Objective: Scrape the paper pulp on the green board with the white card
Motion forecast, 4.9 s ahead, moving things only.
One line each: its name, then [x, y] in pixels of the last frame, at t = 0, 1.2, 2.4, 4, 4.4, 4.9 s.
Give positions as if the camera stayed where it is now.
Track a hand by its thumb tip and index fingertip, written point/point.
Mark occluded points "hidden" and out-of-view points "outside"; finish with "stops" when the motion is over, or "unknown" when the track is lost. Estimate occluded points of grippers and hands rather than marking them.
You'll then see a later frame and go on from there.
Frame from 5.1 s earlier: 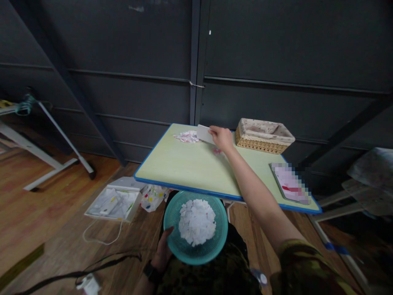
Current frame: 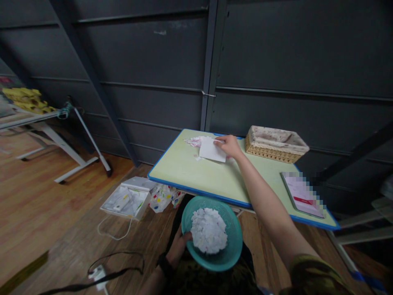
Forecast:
left hand: [193, 237]/[195, 221] [188, 235]/[188, 221] stops

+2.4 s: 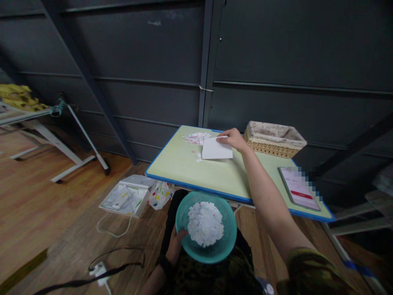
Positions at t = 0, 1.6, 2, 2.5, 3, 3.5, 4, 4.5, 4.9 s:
white card: [217, 148] [214, 149] [214, 146] [212, 150] [220, 144] [219, 145] [222, 145] [221, 143] [226, 146]
right hand: [218, 140]/[215, 140] [216, 141]/[213, 141] [218, 138]/[216, 138] [216, 140]/[214, 140] [225, 136]/[223, 135] [224, 137]/[222, 136] [225, 137]/[224, 136] [226, 136]/[224, 135] [229, 138]/[228, 138]

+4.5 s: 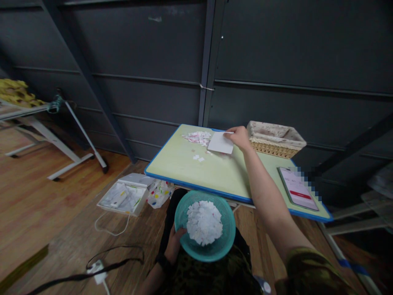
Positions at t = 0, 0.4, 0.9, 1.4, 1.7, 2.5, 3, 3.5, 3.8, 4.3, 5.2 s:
white card: [220, 143] [226, 146] [226, 153] [213, 165] [207, 174] [211, 151] [210, 151] [213, 146] [221, 140] [216, 147] [229, 168]
teal plastic basket of paper pulp: [205, 226] [205, 226] [205, 226] [202, 221] [200, 222] [196, 218] [194, 217] [194, 217] [194, 217] [193, 216] [193, 213]
left hand: [187, 227]/[185, 215] [187, 228]/[186, 215] [187, 228]/[186, 215] [181, 219]/[184, 212] [178, 217]/[181, 208] [174, 214]/[178, 209] [174, 213]/[177, 207] [173, 213]/[177, 208] [173, 213]/[176, 205] [171, 211]/[176, 206] [171, 209]/[175, 200]
right hand: [226, 135]/[224, 134] [229, 137]/[228, 137] [225, 145]/[224, 145] [212, 157]/[209, 156] [205, 164]/[201, 162] [214, 142]/[212, 143] [213, 143]/[211, 144] [217, 138]/[216, 138] [228, 135]/[227, 134] [222, 140]/[222, 139] [238, 166]/[234, 163]

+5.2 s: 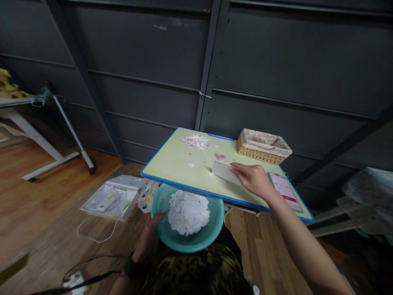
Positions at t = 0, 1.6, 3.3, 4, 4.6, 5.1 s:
white card: [224, 171] [205, 182] [229, 143] [227, 146] [220, 146] [218, 146]
left hand: [167, 211]/[170, 202] [169, 211]/[171, 200] [165, 218]/[163, 209] unknown
right hand: [233, 170]/[229, 167] [222, 189]/[211, 183] [235, 142]/[235, 140] [232, 141]/[233, 139] [224, 140]/[224, 138] [221, 140]/[220, 138]

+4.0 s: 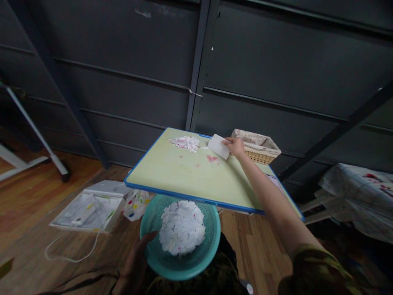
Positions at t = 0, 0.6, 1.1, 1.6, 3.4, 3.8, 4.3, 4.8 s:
white card: [219, 147] [212, 147] [210, 147] [213, 151] [224, 173] [206, 192] [179, 187] [180, 158]
teal plastic basket of paper pulp: hidden hidden [181, 233] [182, 233] [189, 235] [190, 230] [188, 227] [190, 235]
right hand: [223, 142]/[224, 140] [216, 141]/[215, 139] [213, 142]/[212, 140] [216, 145]/[214, 143] [234, 171]/[231, 168] [224, 203]/[214, 196] [197, 201]/[185, 195] [180, 168]/[178, 166]

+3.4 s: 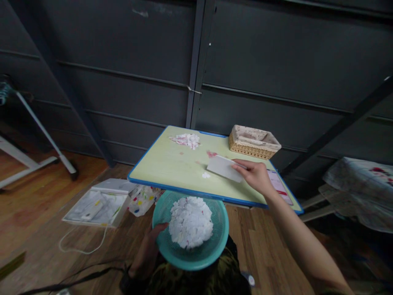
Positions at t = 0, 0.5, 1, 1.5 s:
white card: [223, 168] [205, 186] [180, 183] [181, 155]
right hand: [233, 166]/[230, 163] [223, 197]/[212, 191] [197, 196]/[185, 189] [180, 165]/[179, 162]

